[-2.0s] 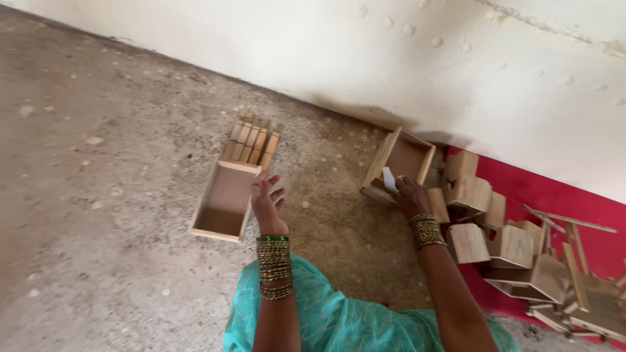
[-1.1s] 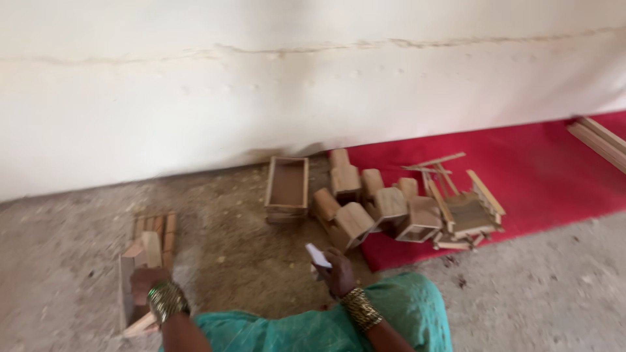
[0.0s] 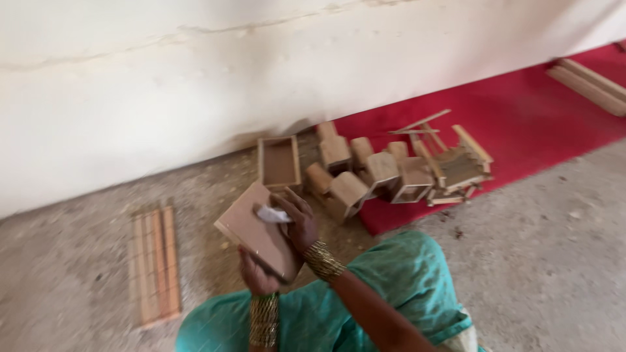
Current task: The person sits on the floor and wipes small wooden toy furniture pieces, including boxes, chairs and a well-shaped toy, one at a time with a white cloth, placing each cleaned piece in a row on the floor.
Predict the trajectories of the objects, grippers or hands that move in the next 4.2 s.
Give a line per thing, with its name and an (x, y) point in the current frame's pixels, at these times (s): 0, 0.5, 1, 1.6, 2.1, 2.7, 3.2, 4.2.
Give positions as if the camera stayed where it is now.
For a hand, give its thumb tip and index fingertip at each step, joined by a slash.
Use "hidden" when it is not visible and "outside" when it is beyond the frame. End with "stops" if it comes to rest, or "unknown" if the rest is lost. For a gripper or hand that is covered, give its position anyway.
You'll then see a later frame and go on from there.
white cloth: (273, 214) (256, 185) (301, 257) (273, 192) (265, 168) (290, 230) (288, 233) (303, 212)
shallow wooden tray box: (257, 232) (275, 237) (252, 228) (272, 167) (272, 159) (265, 160) stops
orange notched wooden stick: (172, 259) (172, 259) (172, 259) (172, 259) (172, 259) (172, 259) (152, 250) (269, 233)
left hand: (240, 251)/(250, 237) (246, 240)/(261, 226) (220, 240)/(237, 225) (210, 236)/(203, 228) (175, 258)/(165, 253) (175, 295)/(163, 291) (180, 287)/(160, 287) (274, 212)/(262, 201)
right hand: (278, 216)/(276, 192) (272, 197)/(274, 189) (293, 244)/(286, 232) (278, 203)/(273, 192) (275, 176)/(274, 170) (299, 237)/(297, 223) (295, 239)/(294, 228) (307, 205)/(301, 203)

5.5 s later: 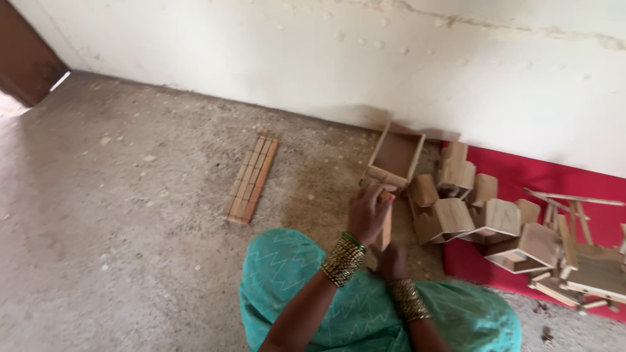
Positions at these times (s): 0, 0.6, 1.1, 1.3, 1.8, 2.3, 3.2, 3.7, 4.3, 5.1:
white cloth: (373, 258) hidden hidden hidden hidden hidden hidden (429, 269) (452, 272) (402, 252)
orange notched wooden stick: (386, 220) (461, 267) (489, 214) (497, 174) (453, 116) (427, 109) (389, 163) (499, 145) (502, 169) (366, 154)
reddish notched wooden stick: (261, 181) (261, 181) (261, 181) (261, 181) (261, 181) (261, 181) (261, 181) (261, 181) (261, 181) (261, 165)
left hand: (392, 198)/(391, 189) (395, 212)/(397, 201) (403, 211)/(405, 200) (424, 222)/(427, 206) (376, 203)/(377, 195) (363, 193)/(366, 193) (337, 192)/(342, 203) (276, 172)/(258, 159) (245, 209)/(238, 202) (246, 198)/(235, 188)
right hand: (359, 260)/(368, 237) (365, 253)/(367, 256) (368, 251)/(372, 242) (398, 233)/(399, 218) (357, 249)/(369, 237) (355, 245)/(366, 238) (357, 244)/(368, 241) (443, 227)/(461, 221) (468, 235)/(483, 233) (352, 221)/(361, 210)

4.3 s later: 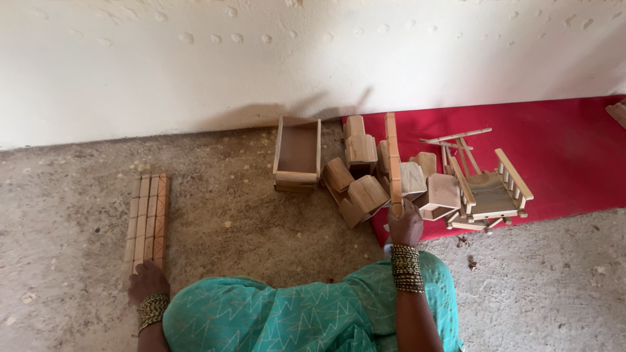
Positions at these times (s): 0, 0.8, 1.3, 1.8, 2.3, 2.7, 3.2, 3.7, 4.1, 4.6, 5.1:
white cloth: (388, 244) (340, 244) (311, 244) (298, 216) hidden hidden hidden hidden (286, 261) (302, 249) (319, 236)
orange notched wooden stick: (393, 163) (251, 197) (261, 206) (261, 206) (261, 206) (261, 206) (261, 206) (241, 192) (219, 195) (226, 208) (297, 216)
reddish notched wooden stick: (160, 220) (156, 216) (203, 219) (292, 222) (254, 215) (225, 225) (281, 204) (265, 194) (245, 198) (247, 206) (277, 211)
pale notched wooden stick: (151, 221) (151, 221) (151, 221) (151, 221) (151, 221) (151, 221) (151, 221) (151, 221) (146, 214) (143, 200) (231, 214)
left hand: (158, 267)/(147, 263) (154, 255)/(136, 250) (179, 199)/(175, 194) (292, 214)/(288, 188) (286, 216)/(288, 213) (218, 215)/(238, 216) (227, 203)/(212, 202) (162, 255)/(139, 254) (162, 256)/(129, 262) (136, 227)/(123, 236) (188, 209)/(179, 206)
right hand: (390, 205)/(402, 199) (283, 232)/(289, 217) (307, 213)/(316, 221) (286, 223)/(291, 207) (294, 244)/(300, 236) (288, 264)/(296, 250) (305, 240)/(314, 235) (288, 238)/(303, 216) (266, 245)/(285, 230) (273, 252)/(278, 245) (319, 213)/(325, 233)

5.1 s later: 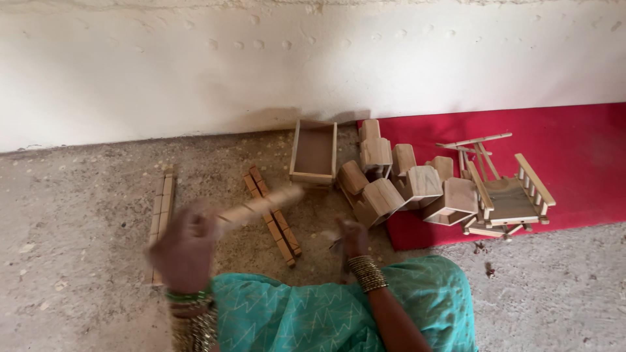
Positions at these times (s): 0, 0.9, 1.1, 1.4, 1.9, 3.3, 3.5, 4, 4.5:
white cloth: (335, 238) hidden hidden hidden hidden hidden hidden (292, 240) (286, 234)
orange notched wooden stick: (270, 221) (270, 221) (270, 221) (270, 221) (270, 221) (249, 201) (243, 195) stops
reddish notched wooden stick: (277, 213) (277, 213) (277, 213) (277, 213) (277, 213) (258, 195) stops
pale notched wooden stick: (256, 207) (324, 227) (334, 214) (336, 213) (314, 216) (269, 197) (259, 189) stops
tan notched wooden stick: (165, 205) (165, 205) (165, 205) (165, 205) (165, 205) (165, 205) (165, 205) (165, 205) (155, 213)
left hand: (212, 206)/(203, 203) (325, 220)/(304, 172) (283, 292)/(254, 222) (303, 260)/(268, 210) (310, 215)/(306, 206) (282, 203)/(262, 219) (281, 199)/(264, 216) (218, 205)/(195, 202) (182, 251)/(147, 254)
right hand: (336, 215)/(341, 235) (318, 233)/(326, 221) (321, 227)/(331, 218) (323, 229)/(333, 223) (315, 241)/(324, 228) (286, 231)/(298, 228) (279, 227)/(284, 219) (280, 224)/(285, 219) (282, 236)/(279, 227)

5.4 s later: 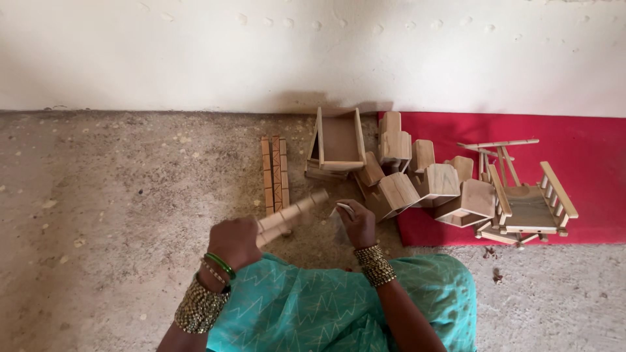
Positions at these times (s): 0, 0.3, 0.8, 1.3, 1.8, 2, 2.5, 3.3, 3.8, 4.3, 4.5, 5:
white cloth: (341, 217) (340, 221) (340, 231) (336, 239) (344, 223) (347, 217) (342, 226) (333, 241) (307, 249) (351, 233) (349, 232) (326, 228)
tan notched wooden stick: (288, 221) (313, 240) (323, 223) (335, 205) (284, 202) (284, 207) (262, 206) (264, 221) (262, 188) (217, 176) (229, 174) (225, 183)
greyish notched wooden stick: (285, 213) (313, 229) (318, 221) (323, 212) (308, 194) (321, 207) (321, 207) (321, 207) (321, 207) (321, 207) (321, 207) (297, 195)
left hand: (254, 251)/(252, 236) (290, 234)/(296, 229) (355, 180)/(354, 174) (332, 164)/(331, 152) (276, 177)/(267, 173) (276, 180)/(281, 180) (244, 182)/(252, 174) (231, 174)/(232, 172) (289, 184)/(295, 182) (240, 188)/(219, 181) (244, 192)/(228, 185) (306, 174)/(297, 182)
right hand: (339, 209)/(341, 203) (343, 206)/(342, 205) (349, 202)/(340, 195) (330, 220)/(328, 213) (328, 227)/(333, 220) (341, 212)/(343, 207) (316, 246)/(320, 230) (323, 263)/(328, 242) (308, 237)/(311, 243) (345, 231)/(347, 230) (342, 233)/(348, 222) (321, 235)/(327, 218)

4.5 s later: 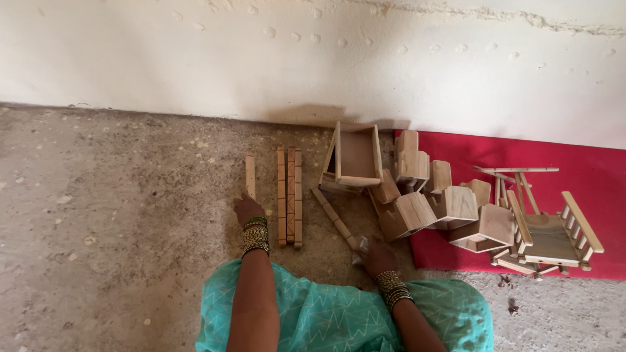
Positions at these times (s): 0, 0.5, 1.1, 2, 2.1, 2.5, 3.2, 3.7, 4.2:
white cloth: (360, 250) (337, 245) (331, 238) (345, 251) (349, 249) (351, 245) (350, 246) (361, 205) (369, 209)
orange notched wooden stick: (282, 197) (282, 197) (282, 197) (282, 197) (282, 197) (282, 197) (284, 189) (353, 181) (381, 176)
greyish notched wooden stick: (335, 219) (313, 209) (312, 206) (251, 175) (238, 185) (234, 209) stops
left hand: (257, 201)/(241, 194) (320, 188)/(310, 195) (300, 186)/(317, 190) (253, 182)/(242, 183) (239, 188)/(227, 186) (275, 198)/(259, 191) (297, 212)/(280, 214) (360, 227)/(354, 217) (372, 239)/(367, 211)
right hand: (353, 250)/(360, 240) (332, 252)/(339, 234) (320, 254)/(323, 243) (338, 257)/(340, 246) (342, 253)/(346, 241) (344, 250)/(347, 239) (340, 248)/(341, 236) (368, 197)/(364, 199) (361, 197)/(363, 192)

